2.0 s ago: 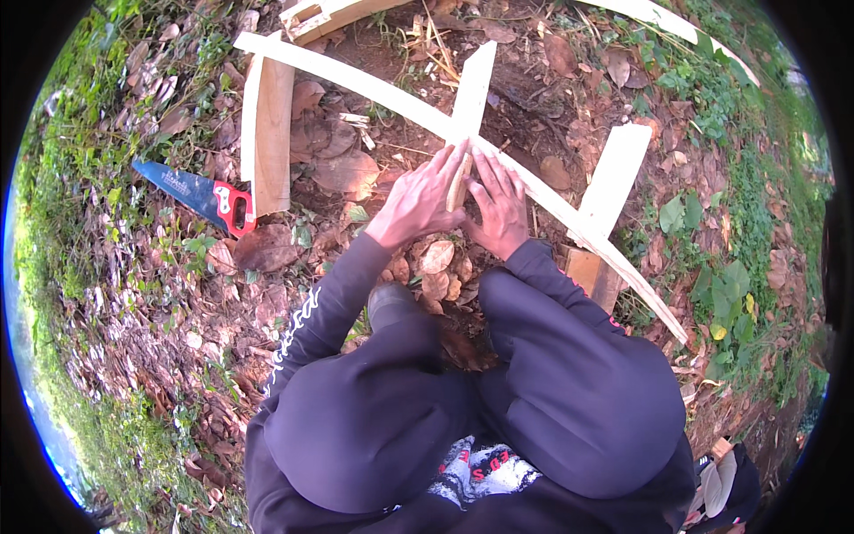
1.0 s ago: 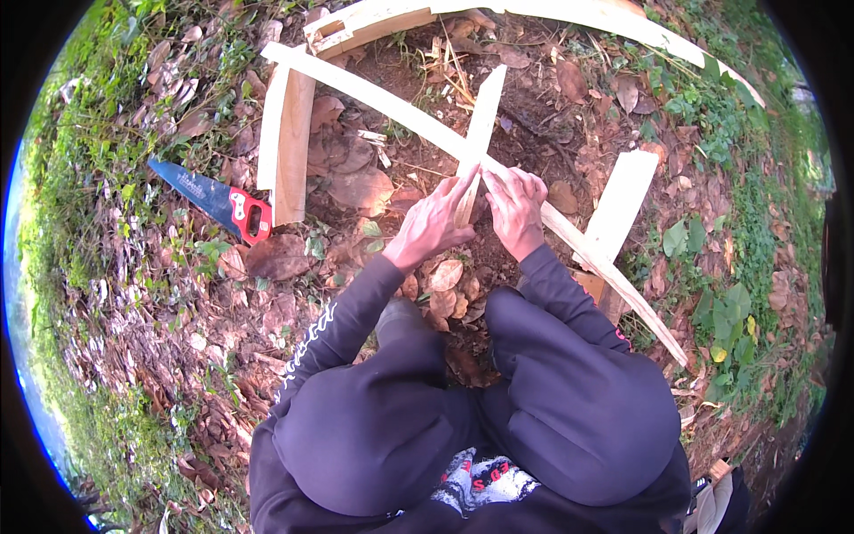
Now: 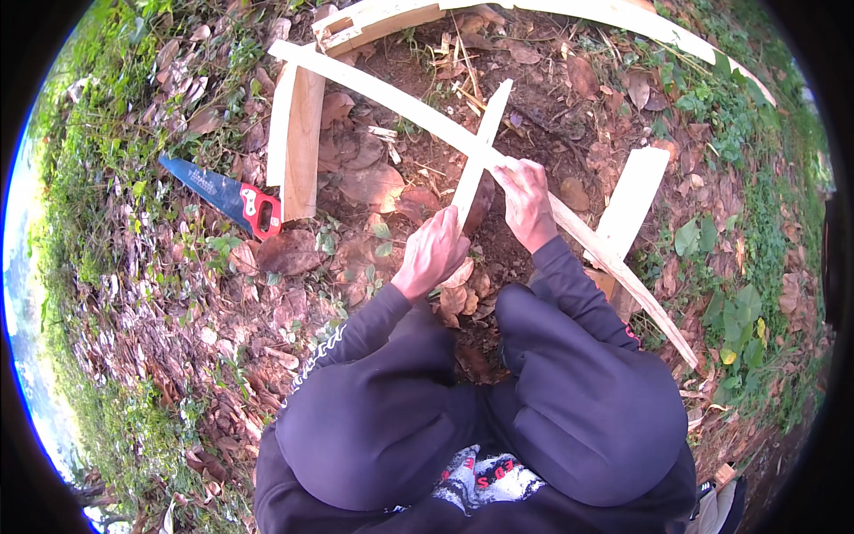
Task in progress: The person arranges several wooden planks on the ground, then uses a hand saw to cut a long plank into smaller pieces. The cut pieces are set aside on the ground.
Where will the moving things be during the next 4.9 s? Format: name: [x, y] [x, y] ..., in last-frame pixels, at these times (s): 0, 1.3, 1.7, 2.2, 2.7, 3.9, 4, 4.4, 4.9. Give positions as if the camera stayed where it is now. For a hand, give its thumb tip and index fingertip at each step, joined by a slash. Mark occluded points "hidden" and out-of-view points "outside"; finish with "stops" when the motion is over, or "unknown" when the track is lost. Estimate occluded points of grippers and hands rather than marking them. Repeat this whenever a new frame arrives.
long thin wooden strip: [507, 168] [485, 161] [492, 157] [503, 162] [512, 169] [504, 164] [504, 164] [493, 160] [493, 160]
short pale wooden board: [480, 150] [466, 145] [471, 140] [473, 144] [486, 138] [479, 125] [479, 124] [472, 127] [472, 126]
short pale board with a chipped end: [630, 207] [630, 207] [630, 207] [630, 207] [630, 207] [621, 202] [620, 194] stops
left hand: [461, 238]/[453, 211] [460, 226]/[452, 202] [466, 219]/[452, 194] [472, 221]/[456, 189] [489, 218]/[483, 162] [475, 203]/[478, 147] [475, 205]/[479, 148] [470, 206]/[472, 149] [471, 206]/[471, 149]
right hand: [509, 193]/[496, 167] [501, 189]/[484, 165] [505, 187]/[489, 160] [510, 189]/[497, 163] [516, 191]/[504, 170] [626, 205]/[636, 195] stops

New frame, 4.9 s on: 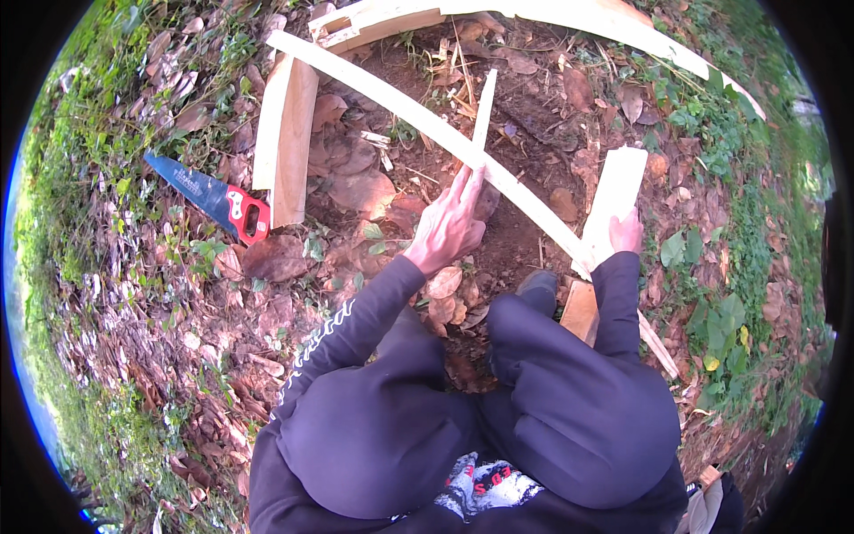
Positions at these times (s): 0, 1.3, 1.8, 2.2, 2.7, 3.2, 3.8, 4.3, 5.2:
long thin wooden strip: [499, 176] [505, 180] [502, 178] [498, 177] [494, 173] [491, 175] [495, 166] [480, 175] [475, 176]
left hand: [473, 221]/[478, 164] [478, 226]/[479, 165] [479, 226]/[476, 164] [472, 221]/[472, 166] [472, 226]/[468, 163] [470, 232]/[462, 166] [471, 225]/[465, 158] [460, 233]/[453, 167] [454, 237]/[450, 172]
right hand: [618, 216]/[628, 211] [616, 217]/[635, 202] [618, 218]/[633, 205] [611, 213]/[626, 200] [620, 221]/[641, 207] [621, 218]/[642, 205] [624, 214]/[644, 201] [614, 221]/[637, 208] [613, 223]/[639, 209]

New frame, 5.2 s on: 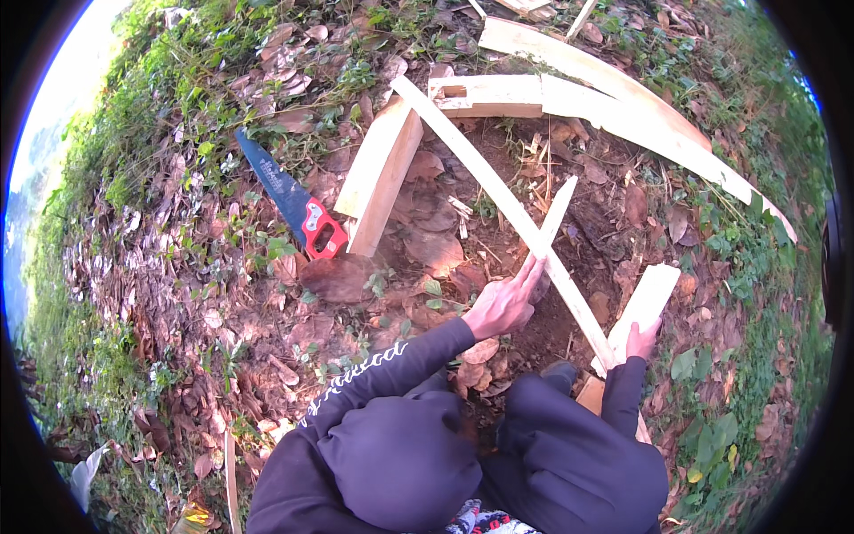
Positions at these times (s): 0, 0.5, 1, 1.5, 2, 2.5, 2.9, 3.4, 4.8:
long thin wooden strip: [551, 264] [554, 265] [554, 266] [560, 268] [566, 263] [642, 334] [633, 324] [584, 153] [120, 305]
short pale wooden board: [548, 231] [550, 231] [544, 231] [545, 232] [517, 236] stops
short pale board with a chipped end: [639, 315] [639, 316] [636, 315] [637, 314] [637, 319] [639, 332] stops
left hand: [523, 307]/[536, 256] [528, 307]/[539, 255] [528, 304]/[540, 253] [531, 306]/[543, 257] [496, 287]/[493, 241] [522, 305]/[521, 294] [522, 299]/[521, 291] [524, 322]/[529, 293] [113, 305]/[110, 317]
right hand: [636, 324]/[659, 316] [636, 324]/[660, 317] [635, 322]/[653, 314] [638, 323]/[657, 314] [642, 334]/[657, 326] [653, 355]/[672, 351] [655, 355]/[648, 366] [660, 279]/[695, 273] [709, 387]/[722, 375]

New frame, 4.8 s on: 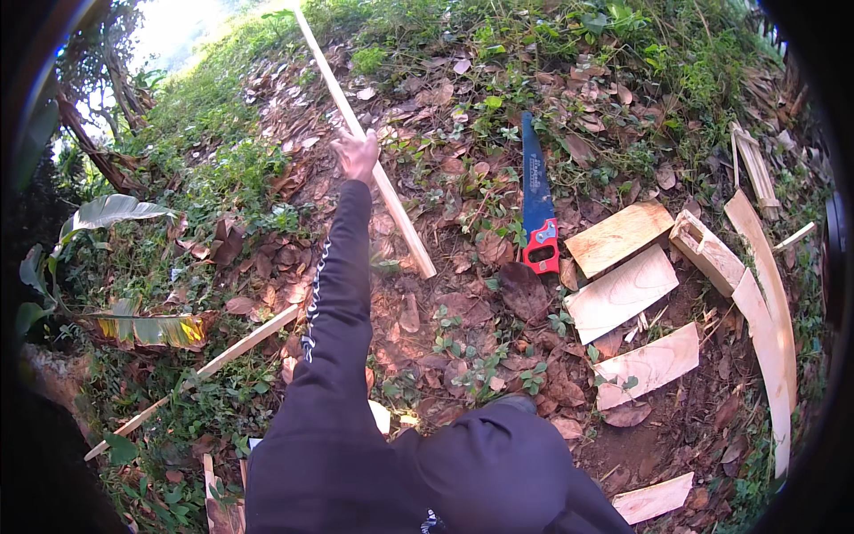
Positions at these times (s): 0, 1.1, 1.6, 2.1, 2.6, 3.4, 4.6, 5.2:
long thin wooden strip: [358, 136] [418, 186] stops
short pale wooden board: [649, 366] [651, 360] [650, 344] [665, 357] [735, 411] [620, 332] [660, 339] [658, 333]
short pale board with a chipped end: [650, 499] [672, 445] [649, 368] [656, 380] [719, 436] [739, 438] [681, 430] [690, 437]
left hand: [375, 131]/[350, 135] [641, 366]/[643, 349] [647, 362]/[643, 345] [664, 385]/[663, 363] [706, 433]/[732, 394] [625, 356]/[622, 342] [642, 354]/[650, 329] [644, 376]/[636, 377]
right hand: [714, 515]/[721, 516] [685, 454]/[691, 446] [649, 395]/[658, 393] [663, 396]/[662, 392] [734, 420]/[729, 389] [757, 426]/[757, 432] [702, 424]/[699, 410] [705, 426]/[699, 415]

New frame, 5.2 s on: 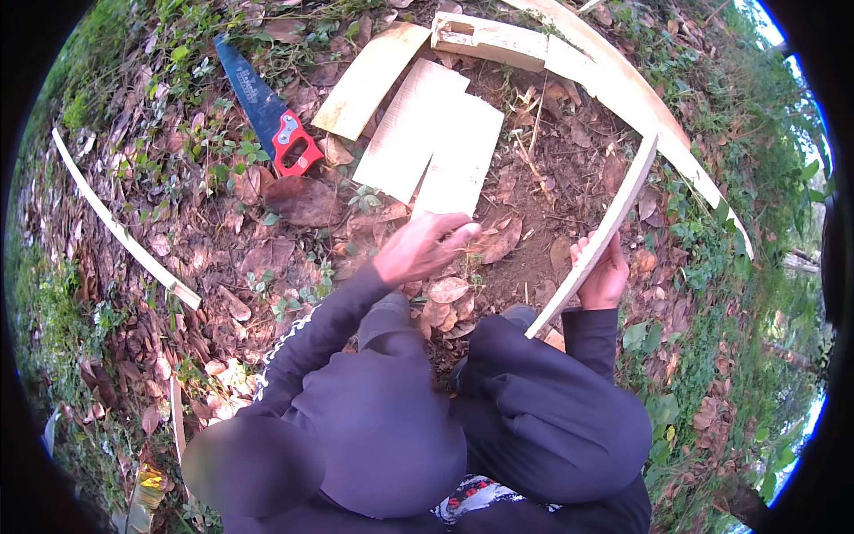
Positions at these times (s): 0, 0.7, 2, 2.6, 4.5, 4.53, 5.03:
short pale wooden board: [458, 163] [442, 187] hidden [589, 192] hidden hidden hidden
short pale board with a chipped end: [603, 232] [483, 169] [573, 227] [571, 209] hidden hidden hidden
short pale board with curved grain: [410, 129] [410, 129] [423, 126] [518, 154] [122, 202] stops
small wooden stool: [554, 342] hidden hidden hidden [562, 359] [562, 361] [551, 358]
left hand: [473, 234]/[467, 236] [337, 160]/[327, 137] [418, 152]/[389, 133] [509, 180]/[500, 169] [373, 174]/[371, 172] [395, 168]/[393, 167] [530, 178]/[525, 179]
right hand: [619, 236]/[601, 227] [509, 179]/[503, 170] [594, 231]/[587, 217] [597, 220]/[585, 203] [609, 360]/[622, 363] [606, 357]/[619, 360] [598, 367]/[602, 376]

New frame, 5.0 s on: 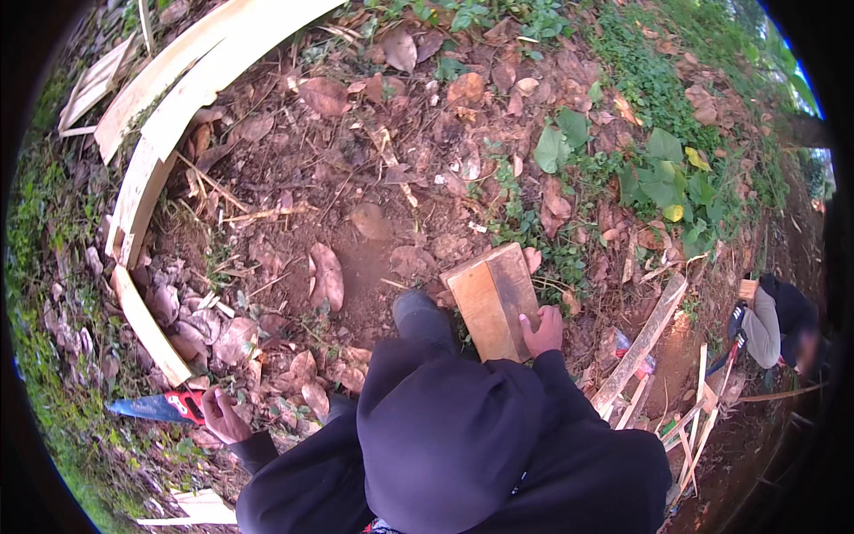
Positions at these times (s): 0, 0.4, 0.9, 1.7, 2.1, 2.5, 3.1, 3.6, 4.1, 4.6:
small wooden stool: [495, 304] [494, 300] [464, 186] [415, 218] stops
wide medium-length plank: [180, 56] [180, 56] [180, 56] [180, 56] [180, 56] [180, 56] [180, 56] [141, 56] [143, 40] [170, 50]
left hand: [215, 389]/[218, 386] [219, 381]/[224, 377] [214, 410]/[219, 406] [192, 421]/[193, 413] unknown
right hand: [523, 314]/[540, 312] [508, 296]/[523, 293] [472, 207]/[474, 196] [426, 246]/[440, 232] unknown

